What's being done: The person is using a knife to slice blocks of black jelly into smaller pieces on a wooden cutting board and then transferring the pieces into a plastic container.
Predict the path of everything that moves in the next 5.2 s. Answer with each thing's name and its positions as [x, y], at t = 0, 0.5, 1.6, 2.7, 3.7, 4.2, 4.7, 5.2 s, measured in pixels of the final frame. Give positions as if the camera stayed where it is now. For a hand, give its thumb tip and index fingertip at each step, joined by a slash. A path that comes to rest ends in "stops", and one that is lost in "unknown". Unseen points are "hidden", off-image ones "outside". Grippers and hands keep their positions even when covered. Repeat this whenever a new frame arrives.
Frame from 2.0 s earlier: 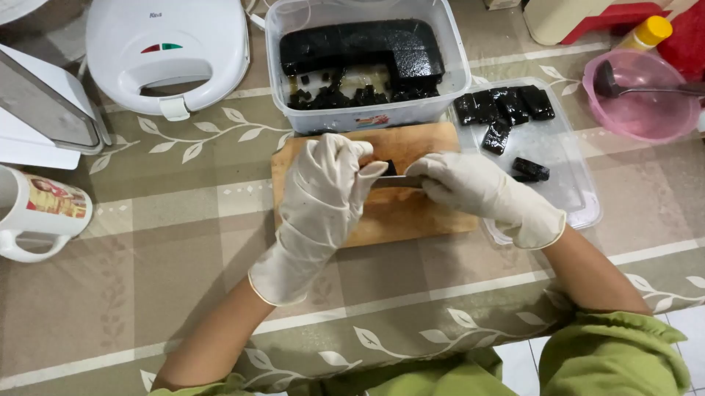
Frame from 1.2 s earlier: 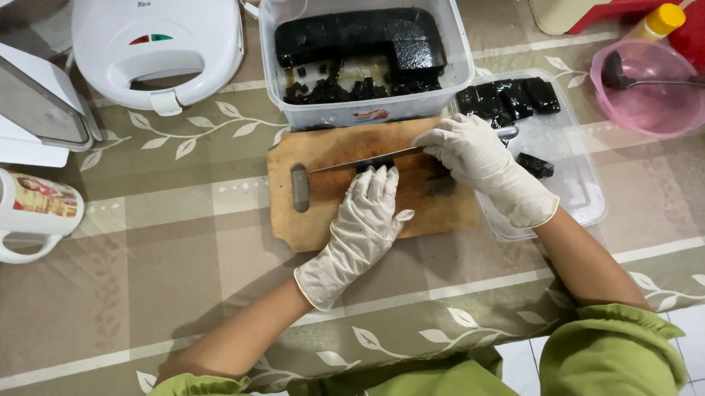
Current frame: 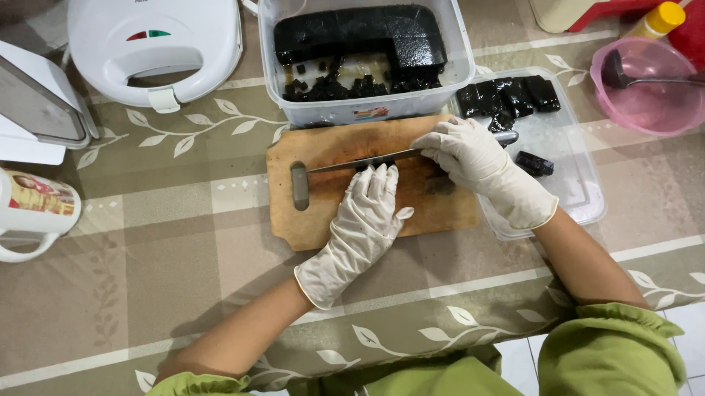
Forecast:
steel kitchen knife: [410, 153] [404, 155] [419, 156] [413, 161] [407, 196] [385, 202] [387, 205] [399, 203]
left hand: [411, 210]/[394, 168] [411, 211]/[395, 168] [412, 212]/[394, 174] [411, 211]/[394, 172] [368, 156]/[362, 136] [377, 162]/[370, 147] [379, 164]/[370, 149] [372, 153]/[367, 143]
right hand: [424, 152]/[414, 146] [419, 153]/[412, 148] [442, 153]/[431, 150] [431, 156]/[423, 155] [423, 194]/[414, 188] [412, 219]/[391, 198] [396, 219]/[390, 204] [403, 170]/[397, 154]

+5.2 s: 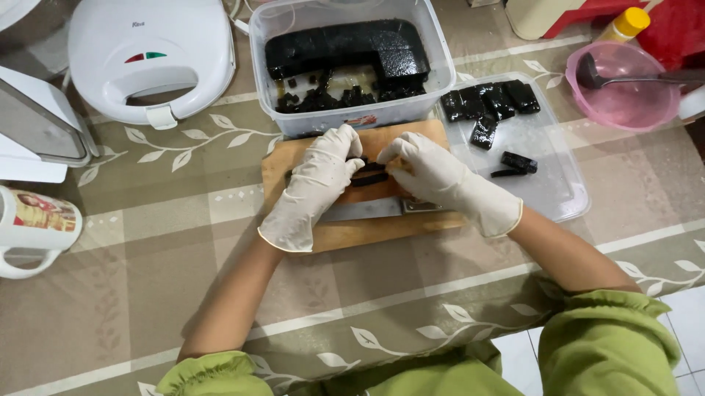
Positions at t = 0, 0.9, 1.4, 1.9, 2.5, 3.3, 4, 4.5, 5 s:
black jelly strip: [365, 161] [342, 151] [369, 162] [504, 167] [502, 161] [508, 164] [515, 168] [515, 168] hidden
black jelly strip: [374, 168] [369, 166] [504, 137] [529, 150] [526, 150] [528, 155] [531, 159] [531, 159] hidden
black jelly strip: [370, 179] [370, 179] [370, 179] [370, 179] [370, 179] [370, 180] [370, 181] [371, 183] [448, 170]
left hand: [362, 160]/[357, 150] [342, 155]/[340, 141] [377, 166]/[375, 153] [492, 162]/[492, 150] [488, 165]/[486, 152] [391, 162]/[391, 147] [359, 184]/[356, 175] [363, 188]/[359, 178] [433, 173]/[430, 156]
right hand: [393, 175]/[386, 160] [384, 169]/[378, 158] [501, 143]/[500, 131] [538, 163]/[534, 146] [533, 157]/[525, 147] [483, 152]/[477, 143] [383, 185]/[381, 175] [379, 190]/[380, 178] [456, 180]/[458, 166]

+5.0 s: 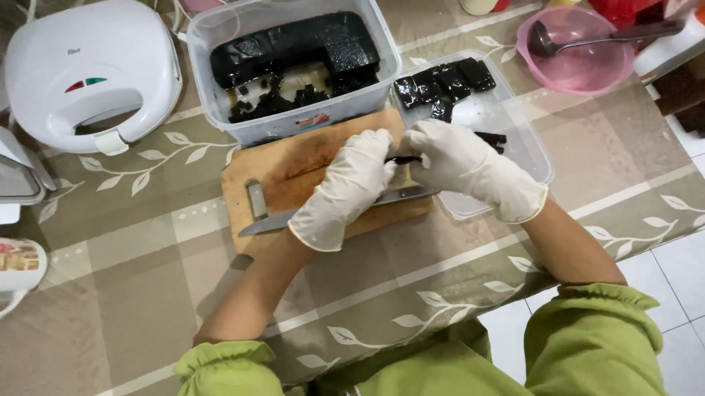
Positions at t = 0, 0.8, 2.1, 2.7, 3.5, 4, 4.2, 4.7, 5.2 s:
black jelly slab: [442, 110] [442, 110] [442, 110] [443, 108] [453, 109] [428, 139] [392, 155] [330, 166] [325, 171]
black jelly strip: [404, 160] [488, 134] [487, 149] stops
left hand: [392, 163]/[386, 147] [467, 154]/[459, 131] [459, 130]/[432, 102] [434, 115]/[424, 100] [451, 112]/[447, 105] [417, 142]/[412, 132] [382, 160]/[374, 149] [320, 176]/[314, 166] [319, 176]/[309, 169]
right hand: [414, 168]/[414, 154] [494, 144]/[499, 129] [475, 128]/[466, 121] [473, 126]/[466, 117] [471, 121]/[469, 100] [429, 150]/[427, 131] [389, 163]/[388, 147] [335, 175]/[334, 158] [338, 171]/[343, 164]

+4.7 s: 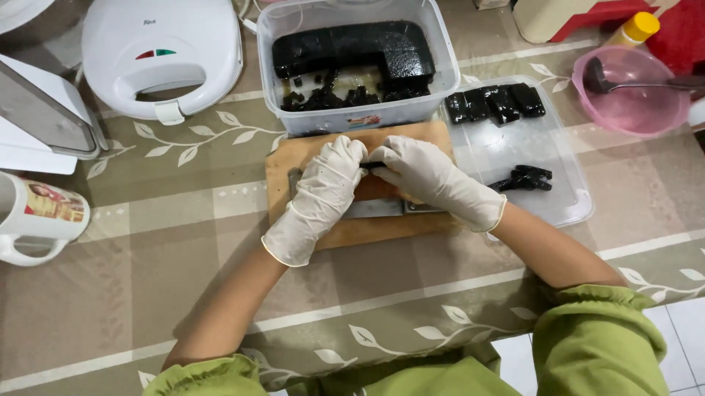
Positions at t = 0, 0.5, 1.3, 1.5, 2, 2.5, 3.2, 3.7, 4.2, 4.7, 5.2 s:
steel kitchen knife: [386, 208] [386, 208] [386, 208] [386, 208] [386, 208] [378, 206] [387, 155] [392, 155] stops
left hand: [361, 175]/[357, 163] [357, 175]/[349, 166] [355, 190]/[349, 166] [353, 189]/[345, 167] [345, 181]/[333, 159] [345, 174]/[333, 155] [398, 212]/[384, 198] [409, 220]/[386, 175] stops
right hand: [374, 176]/[375, 159] [376, 173]/[383, 166] [379, 188]/[372, 162] [381, 187]/[375, 162] [395, 194]/[392, 175] [390, 220]/[377, 194] [412, 158]/[402, 148] [405, 156]/[401, 151] [407, 160]/[401, 151] [406, 158]/[401, 154] [411, 164]/[403, 158]

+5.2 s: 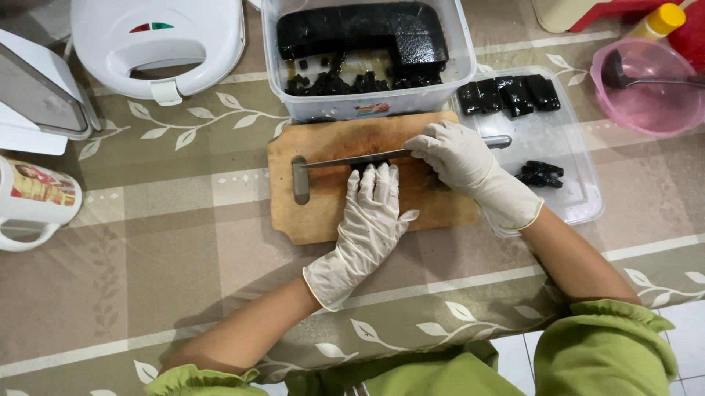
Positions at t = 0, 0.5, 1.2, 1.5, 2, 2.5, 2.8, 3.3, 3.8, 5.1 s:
steel kitchen knife: [404, 153] [398, 155] [416, 147] [413, 155] [410, 158] [404, 160] [417, 160] [417, 162] [389, 197] [393, 202]
black jelly strip: hidden hidden hidden [370, 152] [370, 152] [370, 152] [370, 152] [370, 152] [370, 152] [357, 141]
left hand: [418, 212]/[395, 168] [417, 212]/[395, 169] [417, 213]/[394, 169] [416, 215]/[393, 174] [415, 215]/[394, 174] [416, 215]/[394, 174] [416, 213]/[395, 173] [420, 210]/[403, 174] [368, 159]/[363, 145] [359, 144]/[352, 133]
right hand: [421, 157]/[413, 150] [411, 158]/[406, 151] [430, 148]/[423, 144] [426, 154]/[421, 150] [423, 160]/[418, 154] [422, 164]/[412, 159] [433, 161]/[427, 156] [431, 164]/[426, 157] [409, 203]/[390, 192] [385, 164]/[382, 148]

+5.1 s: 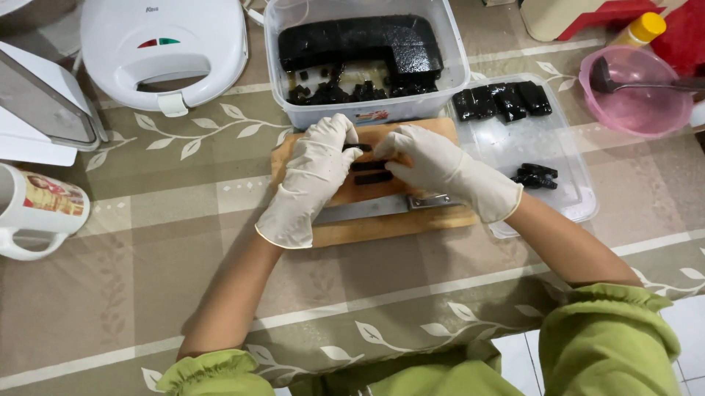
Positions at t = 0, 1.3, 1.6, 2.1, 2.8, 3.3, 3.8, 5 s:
black jelly strip: [357, 147] [393, 166] [471, 181] [522, 190] [523, 190] [523, 190] [523, 190] hidden
black jelly strip: [369, 166] [505, 150] [551, 157] [552, 161] [548, 167] [548, 167] [548, 167] hidden
black jelly strip: [373, 178] [373, 178] [373, 178] [373, 178] [373, 178] [373, 178] [380, 174] [550, 165]
left hand: [359, 150]/[352, 139] [389, 170]/[384, 158] [469, 184]/[463, 170] [513, 196]/[513, 176] [440, 165]/[433, 154] [361, 186]/[357, 169] [359, 174]/[354, 167] [530, 168]/[529, 150]
right hand: [384, 169]/[381, 154] [511, 157]/[508, 143] [559, 166]/[560, 151] [556, 172]/[548, 156] [542, 153]/[534, 139] [391, 181]/[391, 163] [376, 190]/[375, 169] [554, 175]/[557, 165]

